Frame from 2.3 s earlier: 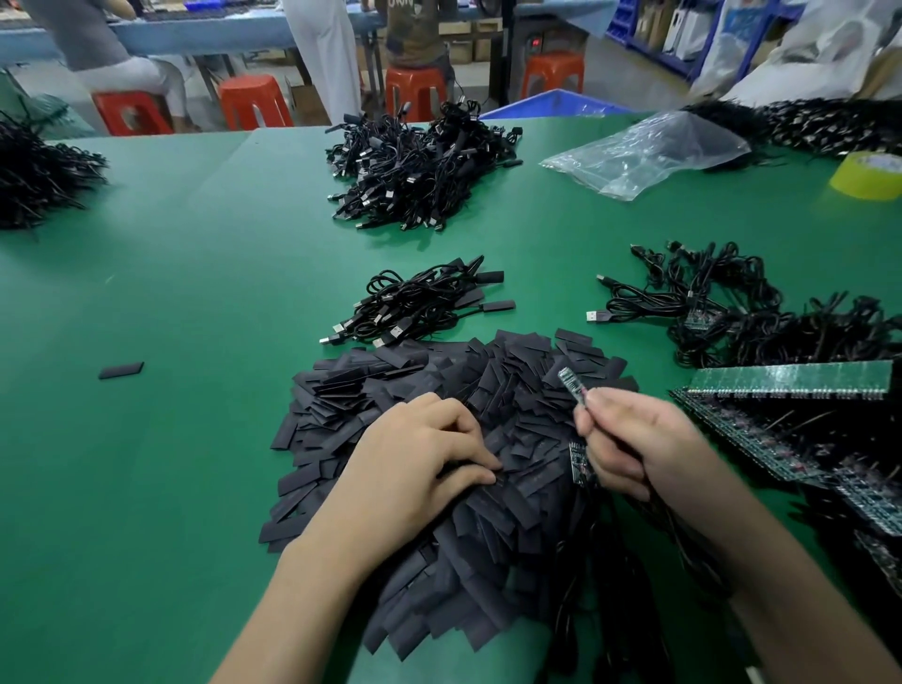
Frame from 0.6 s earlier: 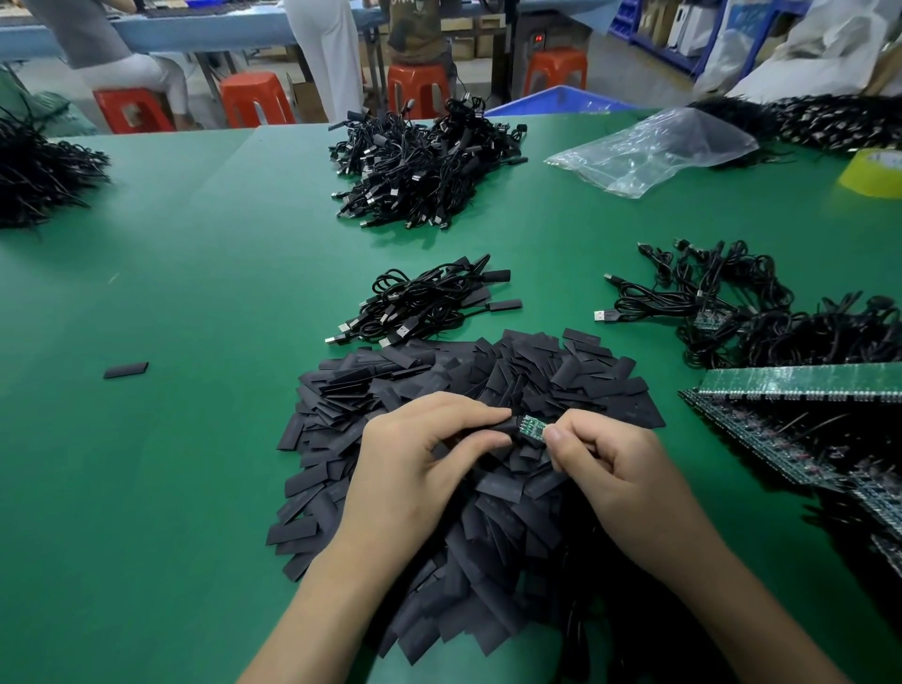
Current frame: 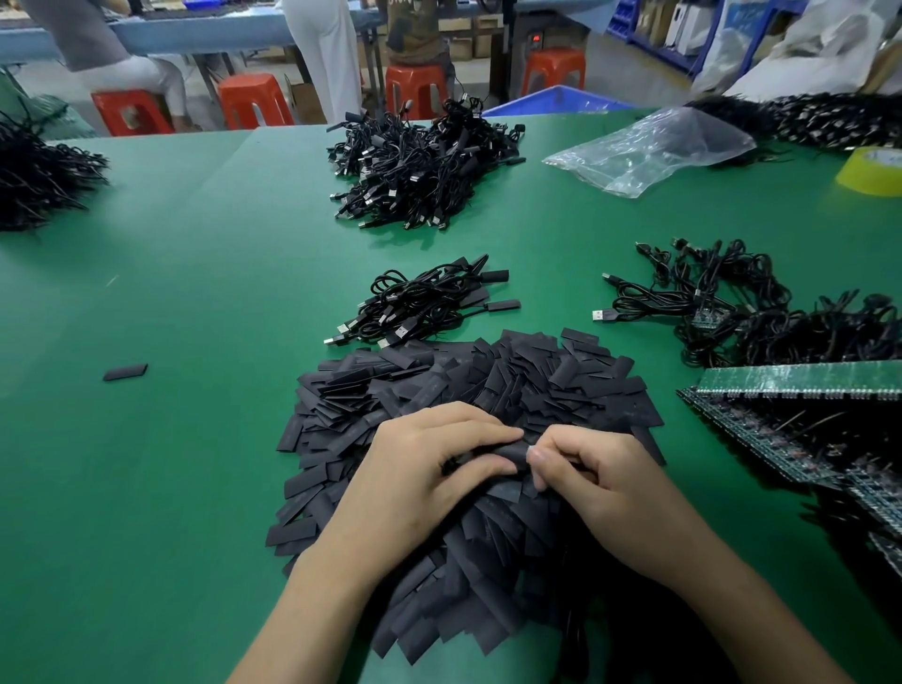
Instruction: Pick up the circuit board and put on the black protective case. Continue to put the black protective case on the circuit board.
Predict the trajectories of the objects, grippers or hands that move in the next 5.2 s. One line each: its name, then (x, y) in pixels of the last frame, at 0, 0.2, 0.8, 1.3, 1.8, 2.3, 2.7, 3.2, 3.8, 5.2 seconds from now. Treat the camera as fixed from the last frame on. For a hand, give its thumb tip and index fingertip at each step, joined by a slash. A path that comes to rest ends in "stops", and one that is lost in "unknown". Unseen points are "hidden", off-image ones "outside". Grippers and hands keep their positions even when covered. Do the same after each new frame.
small circuit board with black USB cable: (530, 453) (532, 445) (531, 446) (530, 443) (527, 430) (533, 419) (553, 403) (616, 360) (433, 287) hidden
small circuit board with black USB cable: (601, 469) (601, 469) (601, 469) (601, 469) (601, 469) (601, 469) (601, 469) (601, 469) (601, 469) (566, 458)
small circuit board with black USB cable: (585, 467) (585, 467) (585, 467) (585, 467) (585, 467) (585, 467) (585, 467) (585, 467) (585, 467) (551, 456)
small circuit board with black USB cable: (592, 468) (592, 468) (592, 468) (592, 468) (592, 468) (592, 468) (592, 468) (592, 468) (592, 468) (560, 462)
black protective sleeve: (507, 451) (498, 443) (501, 443) (504, 440) (503, 428) (510, 409) (532, 391) (630, 283) (482, 267) (500, 266)
left hand: (512, 456)/(517, 427) (501, 446)/(505, 421) (507, 447)/(512, 425) (511, 447)/(516, 424) (508, 434)/(513, 408) (508, 426)/(486, 383) (528, 433)/(501, 364) (626, 448)/(613, 447) (438, 277)/(415, 257) (564, 460)/(564, 455)
right hand: (529, 453)/(547, 493) (541, 442)/(537, 446) (545, 444)/(549, 447) (543, 440)/(542, 445) (545, 431)/(545, 431) (549, 426)/(545, 426) (566, 410)/(564, 413) (656, 361)/(625, 361) (606, 390)/(601, 409) (556, 447)/(557, 466)

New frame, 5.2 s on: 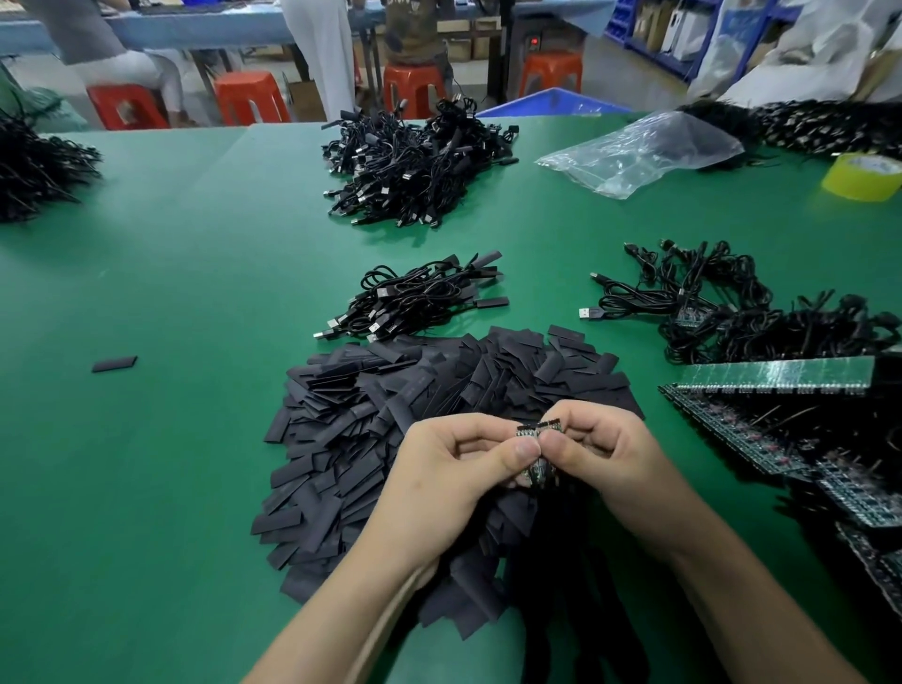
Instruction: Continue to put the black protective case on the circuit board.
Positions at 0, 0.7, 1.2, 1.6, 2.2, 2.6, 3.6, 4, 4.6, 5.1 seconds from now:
small circuit board with black USB cable: (545, 448) (518, 413) (592, 360) (505, 428) (517, 411) (509, 425) (505, 448) (508, 453) (508, 438) (507, 430)
small circuit board with black USB cable: (530, 446) (510, 405) (561, 452) stops
small circuit board with black USB cable: (538, 451) (514, 406) (572, 455) stops
black protective sleeve: hidden hidden (486, 468) (496, 446) (472, 419) (469, 419) (473, 448) (483, 453) (476, 434) (479, 431)
left hand: (541, 449)/(543, 445) (540, 427)/(512, 421) (506, 481)/(495, 453) (487, 435)/(495, 440) (473, 430)/(473, 407) (472, 430)/(474, 408) (482, 457)/(486, 429) (499, 462)/(500, 432) (489, 441)/(488, 417) (494, 437)/(493, 412)
right hand: (535, 437)/(536, 455) (521, 441)/(503, 476) (585, 390)/(601, 433) (508, 454)/(509, 453) (536, 418)/(547, 447) (524, 433)/(541, 460) (516, 445)/(532, 466) (512, 454)/(526, 470) (524, 431)/(523, 434) (519, 433)/(522, 426)

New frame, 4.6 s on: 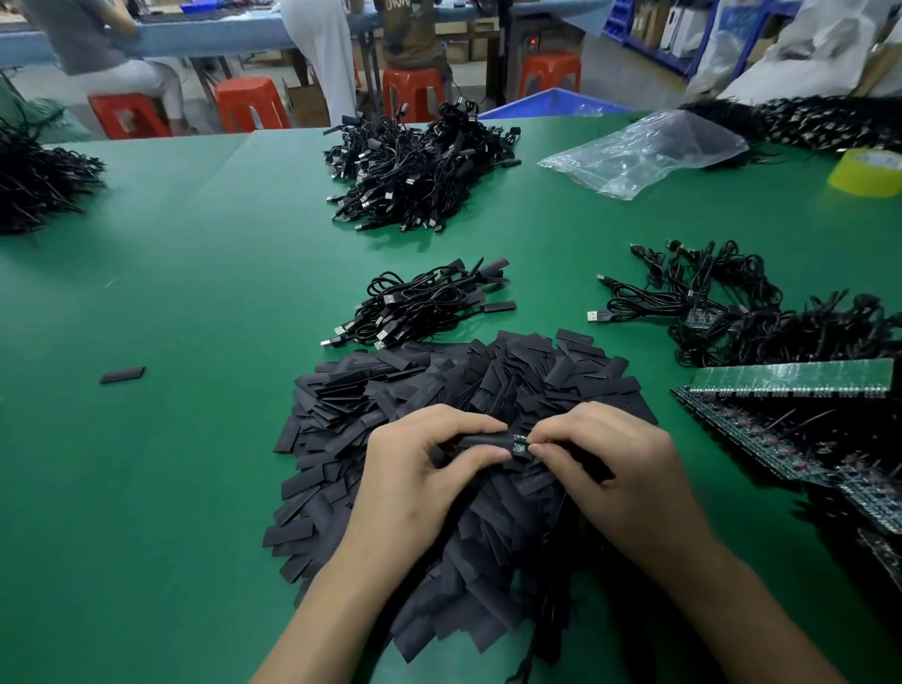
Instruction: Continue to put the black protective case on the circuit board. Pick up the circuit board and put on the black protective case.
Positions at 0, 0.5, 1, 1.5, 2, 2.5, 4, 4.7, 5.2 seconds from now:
small circuit board with black USB cable: (520, 446) (519, 438) (528, 423) (542, 411) (603, 364) (415, 290) hidden hidden hidden
small circuit board with black USB cable: (574, 460) (574, 460) (574, 460) (574, 460) (574, 460) (574, 460) (557, 479) (522, 437) (629, 362)
small circuit board with black USB cable: (585, 462) (585, 462) (585, 462) (585, 462) (585, 462) (585, 462) (550, 482) (514, 436) (601, 468)
black protective sleeve: (488, 443) (491, 439) (505, 415) (522, 401) (600, 284) (483, 268) hidden hidden hidden
left hand: (501, 450)/(500, 425) (506, 445)/(505, 420) (484, 424)/(477, 402) (504, 429)/(488, 372) (577, 437)/(577, 448) (421, 278)/(407, 275) (567, 478)/(552, 473) (538, 453)/(515, 450) (549, 540)/(549, 513)
right hand: (537, 439)/(535, 442) (532, 441)/(534, 434) (545, 425)/(546, 426) (555, 414)/(554, 412) (613, 347)/(593, 343) (580, 447)/(582, 431) (557, 463)/(555, 487) (539, 472)/(529, 466) (645, 381)/(641, 431)

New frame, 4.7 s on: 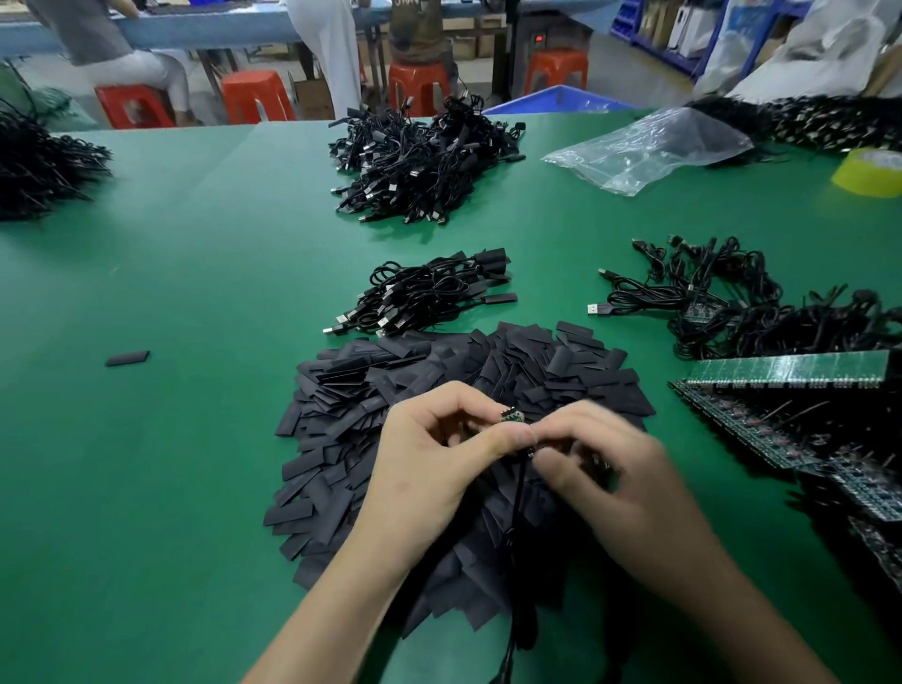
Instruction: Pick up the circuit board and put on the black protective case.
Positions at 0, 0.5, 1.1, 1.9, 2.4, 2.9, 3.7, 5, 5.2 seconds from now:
small circuit board with black USB cable: (520, 420) (626, 346) (537, 411) (532, 422) (528, 426) (527, 453) (538, 460) (537, 468) (540, 453)
small circuit board with black USB cable: (512, 417) (601, 446) stops
black protective sleeve: hidden (521, 514) (505, 453) (486, 425) (487, 419) (491, 440) (503, 455) (518, 462) (513, 446)
left hand: (535, 434)/(513, 432) (545, 522)/(546, 498) (503, 435)/(515, 443) (492, 433)/(494, 410) (490, 432)/(493, 409) (495, 450)/(499, 424) (504, 462)/(514, 438) (529, 465)/(532, 443) (523, 452)/(524, 434)
right hand: (535, 454)/(526, 449) (642, 365)/(636, 413) (528, 445)/(526, 453) (552, 428)/(570, 465) (551, 427)/(565, 469) (540, 452)/(572, 493) (552, 450)/(571, 494) (543, 463)/(554, 502) (552, 451)/(547, 467)

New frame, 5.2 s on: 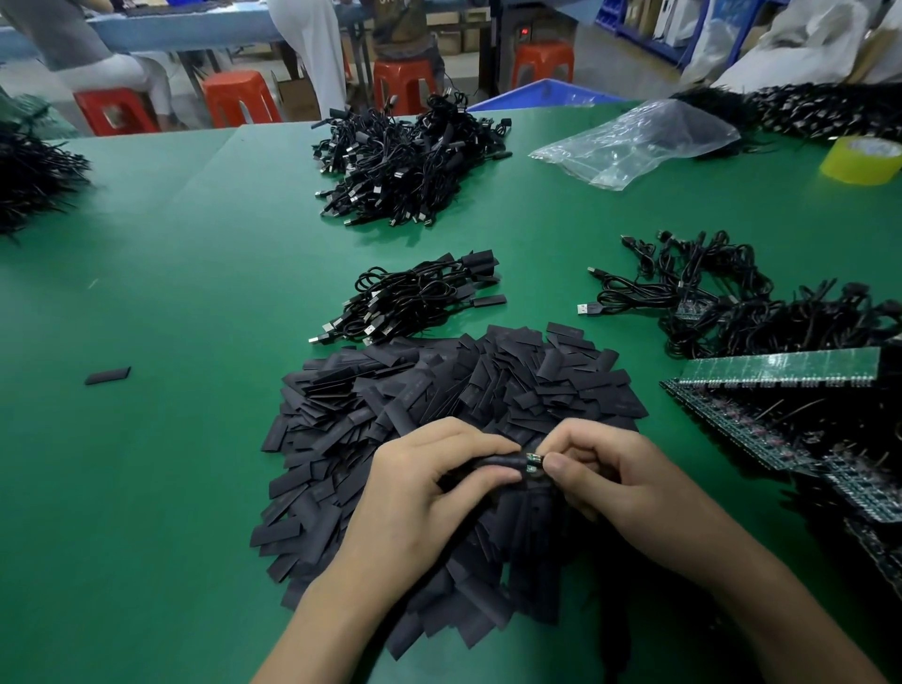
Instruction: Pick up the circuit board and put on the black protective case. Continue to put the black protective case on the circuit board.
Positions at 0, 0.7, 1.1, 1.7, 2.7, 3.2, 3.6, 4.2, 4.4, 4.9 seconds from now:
small circuit board with black USB cable: (531, 463) (528, 458) (531, 441) (527, 442) (483, 366) (439, 290) hidden hidden hidden hidden
small circuit board with black USB cable: (596, 452) (596, 452) (596, 452) (596, 452) (596, 452) (596, 452) (606, 486) (587, 427) (559, 447) (556, 444)
black protective sleeve: (500, 461) (503, 459) (507, 433) (509, 431) (475, 278) (497, 259) (485, 268) stops
black protective sleeve: hidden hidden hidden hidden hidden hidden hidden (531, 457) (519, 463) (498, 454)
left hand: (513, 464)/(513, 445) (512, 465)/(510, 438) (490, 445)/(480, 412) (483, 431)/(487, 403) (506, 383)/(486, 419) (456, 318)/(429, 287) (545, 486)/(538, 454) (517, 449)/(519, 456) (501, 454)/(515, 454) (506, 461)/(503, 430)
right hand: (542, 462)/(538, 478) (535, 459)/(537, 473) (543, 448)/(540, 464) (529, 446)/(532, 466) (624, 382)/(602, 383) (599, 416)/(600, 429) (581, 460)/(605, 463) (583, 423)/(572, 427) (540, 450)/(528, 468) (534, 457)/(512, 472)

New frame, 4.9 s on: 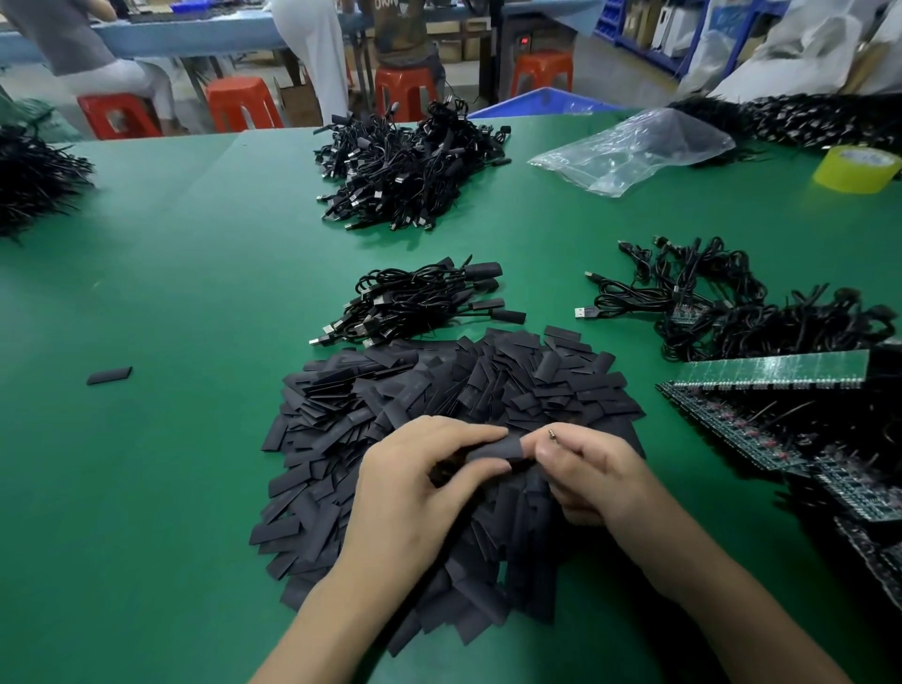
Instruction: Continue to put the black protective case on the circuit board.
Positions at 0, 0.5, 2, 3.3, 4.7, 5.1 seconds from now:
small circuit board with black USB cable: (552, 439) (532, 451) (524, 476) (521, 457) (520, 467) (521, 469)
black protective sleeve: (496, 450) (486, 444) (492, 478) (484, 458) (501, 466) (503, 468)
left hand: (503, 457)/(501, 426) (487, 452)/(488, 431) (511, 488)/(505, 459) (496, 468)/(497, 445) stops
right hand: (531, 452)/(510, 468) (537, 452)/(536, 454) (522, 480)/(534, 479) (536, 463)/(537, 455) (521, 470)/(528, 483) (521, 473)/(530, 487)

